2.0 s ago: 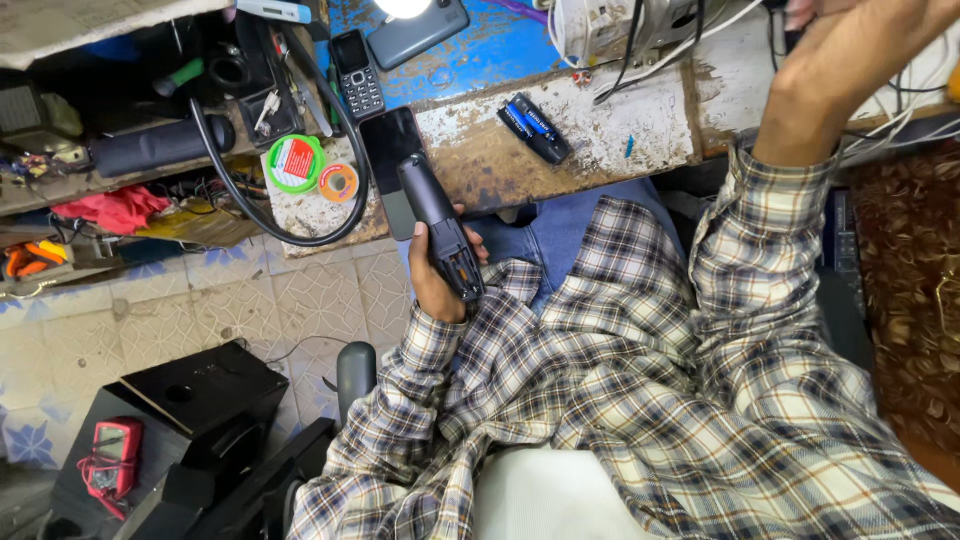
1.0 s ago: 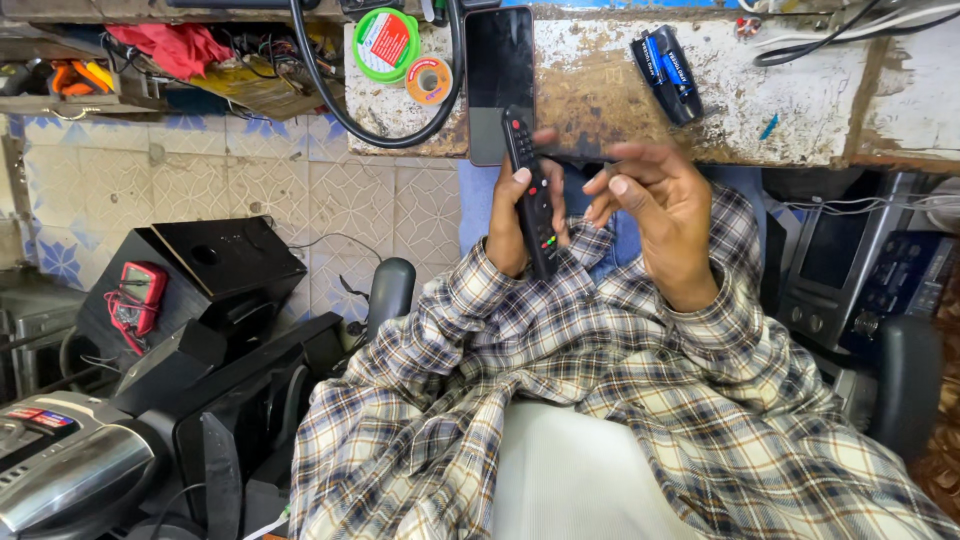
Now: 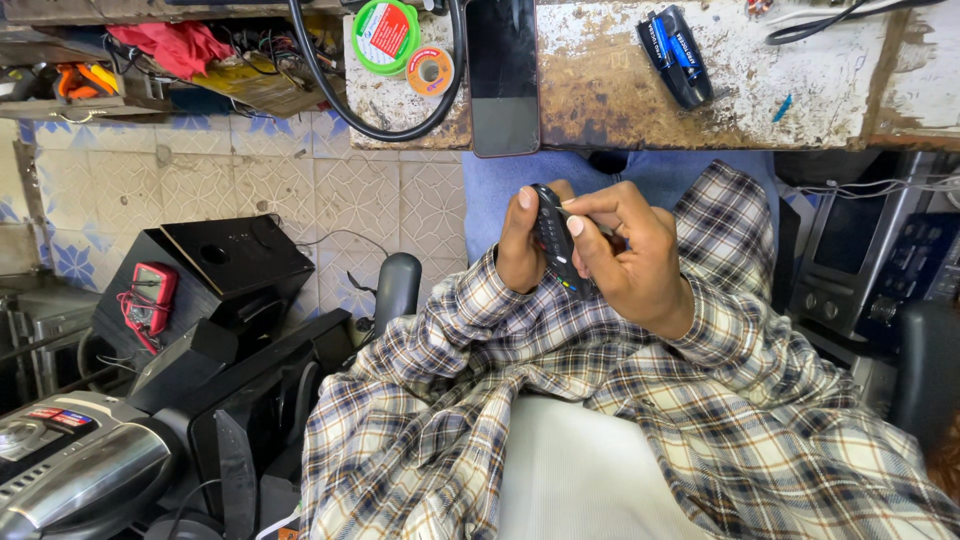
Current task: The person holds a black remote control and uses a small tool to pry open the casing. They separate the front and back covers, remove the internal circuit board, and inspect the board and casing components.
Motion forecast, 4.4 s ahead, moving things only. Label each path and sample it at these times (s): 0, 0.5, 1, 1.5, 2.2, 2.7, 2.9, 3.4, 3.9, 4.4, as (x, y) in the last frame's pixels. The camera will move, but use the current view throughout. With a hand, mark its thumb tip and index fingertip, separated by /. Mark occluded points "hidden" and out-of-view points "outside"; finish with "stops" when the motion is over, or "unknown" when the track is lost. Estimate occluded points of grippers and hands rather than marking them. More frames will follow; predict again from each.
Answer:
black remote control: (558, 243) (557, 233) (514, 204) (499, 174) (491, 171) (479, 164) (479, 170) (491, 158) stops
left hand: (540, 189)/(584, 229) (521, 168)/(577, 214) (458, 144)/(497, 146) (492, 151)/(506, 158) (491, 152)/(503, 158) (514, 157)/(495, 152) (516, 157)/(498, 154) (511, 145)/(512, 153) (506, 149)/(518, 161) (518, 152)/(511, 144)
right hand: (576, 216)/(565, 206) (579, 204)/(568, 195) (591, 259)/(582, 249) (563, 258)/(558, 243) (567, 246)/(562, 235) (565, 234)/(558, 224) (566, 226)/(561, 216) (571, 233)/(562, 226) (565, 231)/(558, 220) (566, 227)/(559, 217)

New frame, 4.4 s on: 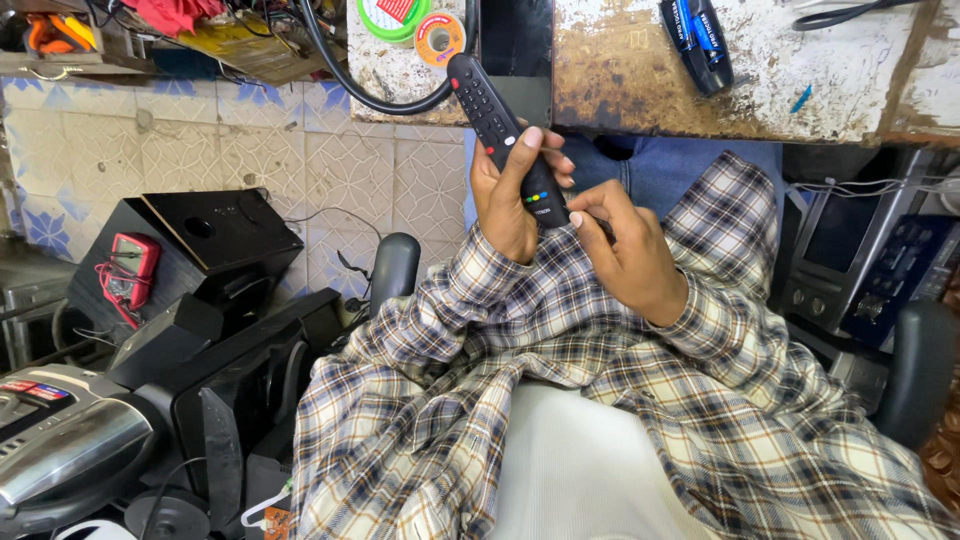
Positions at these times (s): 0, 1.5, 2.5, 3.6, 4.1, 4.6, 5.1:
black remote control: (507, 143) (609, 249) (584, 235) (586, 235) (584, 235) (585, 232) (584, 219)
small metal pry tool: hidden hidden (599, 210) (607, 175) stops
left hand: (533, 131)/(524, 124) (581, 202)/(626, 187) (563, 197)/(604, 212) (572, 171)/(605, 195) (566, 175)/(601, 200) (568, 176)/(599, 198) (576, 167)/(589, 189)
right hand: (577, 213)/(570, 202) (619, 187)/(626, 186) (613, 217)/(609, 203) (618, 181)/(614, 167) (613, 191)/(609, 179) (613, 187)/(605, 178) (612, 180)/(607, 174)

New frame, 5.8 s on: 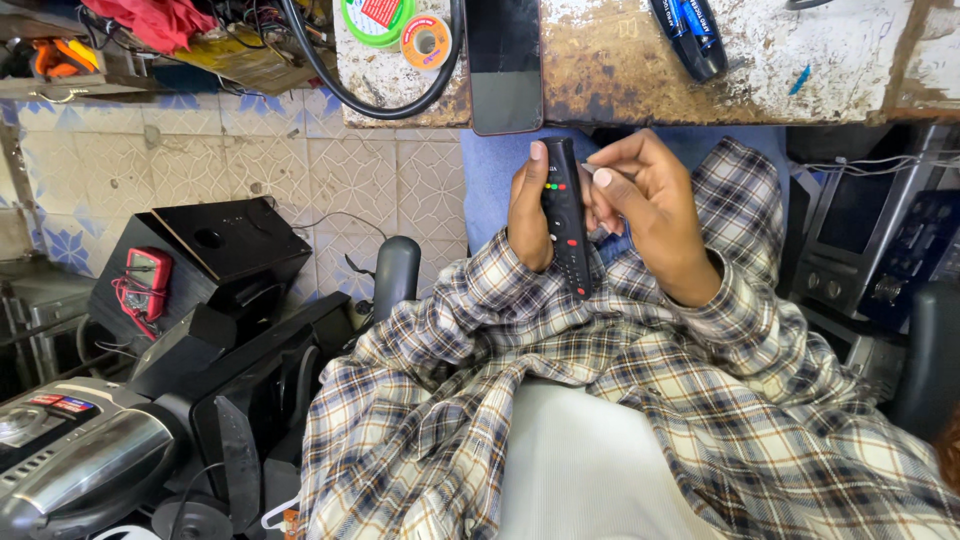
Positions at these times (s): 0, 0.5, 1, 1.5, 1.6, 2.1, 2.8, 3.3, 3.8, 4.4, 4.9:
black remote control: (566, 218) (560, 217) (556, 206) (553, 207) (552, 207) (546, 205) (545, 205) (545, 205) (545, 206) (550, 203) (544, 211)
small metal pry tool: (588, 168) (574, 197) (579, 200) (569, 194) (569, 194) (567, 203) (568, 204) (570, 205) (568, 203) (574, 206) (560, 220)
left hand: (542, 143)/(592, 193) (529, 149)/(591, 186) (532, 152)/(567, 173) (513, 149)/(553, 175) (513, 147)/(559, 178) (501, 135)/(564, 172) (503, 135)/(567, 174) (503, 137)/(567, 174) (504, 137)/(567, 174) (523, 148)/(554, 164) (497, 140)/(564, 187)
right hand: (599, 172)/(592, 157) (588, 200)/(580, 189) (593, 205)/(583, 196) (582, 192)/(574, 185) (579, 194)/(572, 184) (577, 204)/(570, 196) (581, 205)/(570, 199) (582, 204)/(570, 198) (581, 204)/(569, 198) (586, 199)/(575, 191) (576, 221)/(565, 211)

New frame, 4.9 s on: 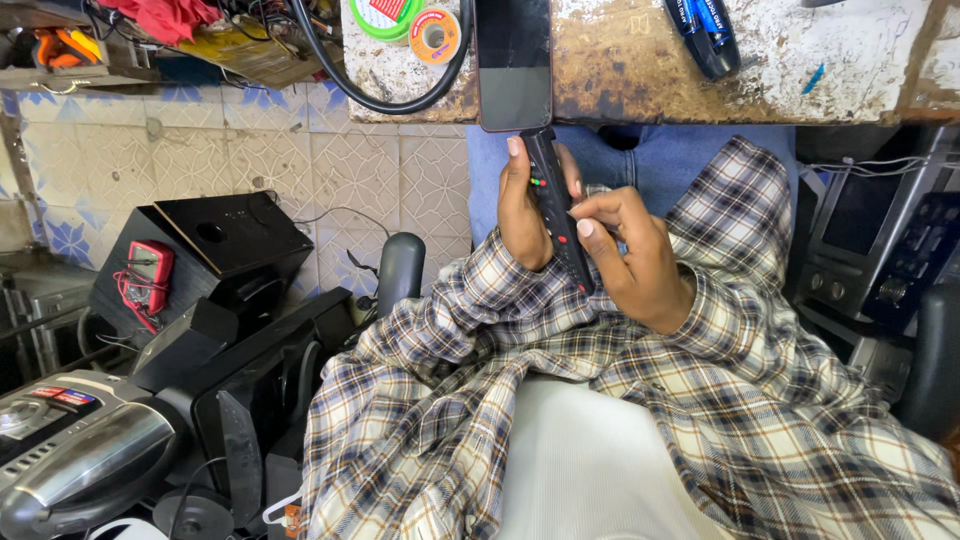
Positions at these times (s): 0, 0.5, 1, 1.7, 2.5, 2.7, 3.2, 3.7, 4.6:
black remote control: (557, 210) (557, 212) (564, 201) (558, 203) (550, 210) (548, 210) (548, 209) (552, 200) (544, 193)
small metal pry tool: (573, 219) (577, 217) (586, 208) (578, 196) (567, 220) (567, 219) (568, 217) (579, 215) hidden
left hand: (510, 137)/(577, 185) (519, 143)/(587, 191) (548, 155)/(574, 171) (530, 140)/(557, 158) (550, 146)/(558, 168) (551, 148)/(557, 169) (553, 146)/(558, 166) (573, 160)/(553, 160) (553, 144)/(537, 151)
right hand: (589, 220)/(578, 210) (595, 216)/(580, 209) (598, 203)/(586, 198) (589, 195)/(578, 185) (582, 220)/(569, 210) (583, 217)/(572, 208) (582, 218)/(572, 209) (588, 212)/(581, 207) (582, 204)/(569, 197)

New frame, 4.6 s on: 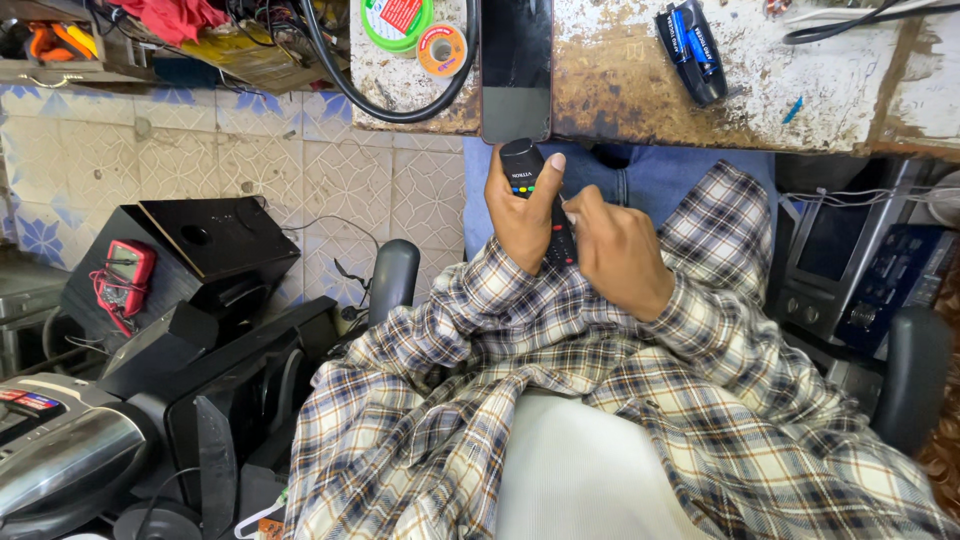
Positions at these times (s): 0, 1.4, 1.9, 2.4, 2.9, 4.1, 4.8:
black remote control: (543, 202) (515, 199) (511, 193) (499, 178) (516, 184) (513, 181) (530, 190)
small metal pry tool: hidden (574, 269) (569, 260) (572, 246) (576, 233) (560, 224) (565, 214)
left hand: (554, 155)/(538, 161) (488, 138)/(501, 148) (495, 141)/(501, 145) (505, 138)/(487, 145) (504, 134)/(497, 139) (517, 134)/(504, 140) (535, 143)/(523, 150)
right hand: (579, 215)/(567, 207) (584, 277)/(581, 260) (579, 262)/(568, 248) (581, 230)/(572, 224) (590, 233)/(580, 222) (572, 225)/(566, 219) (576, 217)/(572, 208)

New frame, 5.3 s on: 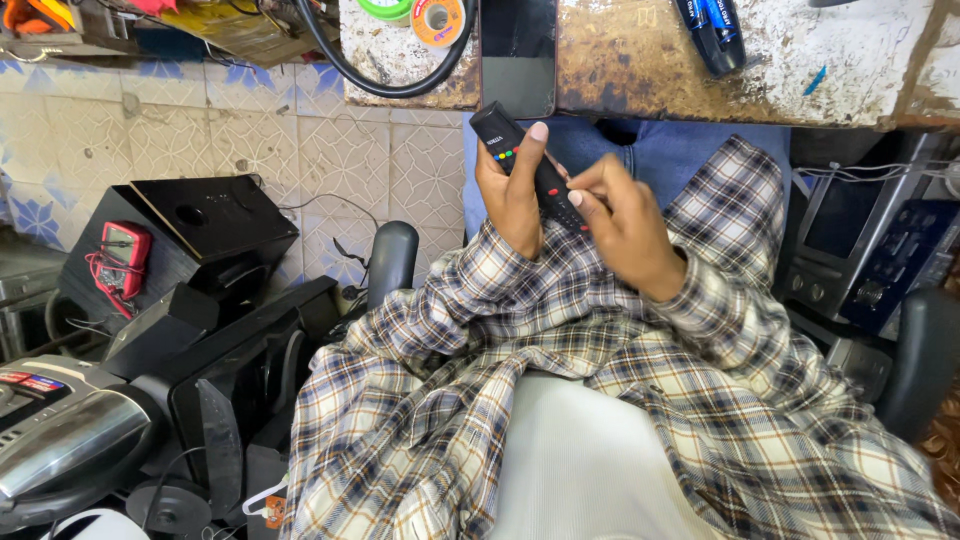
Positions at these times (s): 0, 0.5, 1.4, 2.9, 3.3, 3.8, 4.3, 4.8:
black remote control: (531, 170) (547, 173) (533, 152) (654, 199) (609, 240) (600, 239) (611, 236) (606, 229)
small metal pry tool: (573, 197) (577, 199) hidden hidden hidden (622, 233) (638, 223) (628, 208)
left hand: (539, 123)/(526, 133) (556, 126)/(546, 133) (477, 117)/(508, 110) (644, 212)/(678, 193) (587, 211)/(644, 240) (582, 203)/(631, 235) (612, 193)/(631, 242) (592, 177)/(630, 225)
right hand: (577, 192)/(571, 182) (587, 198)/(580, 188) (620, 201)/(611, 178) (705, 169)/(691, 139) (663, 234)/(649, 199) (639, 241)/(623, 226) (654, 220)/(637, 214) (644, 209)/(624, 204)

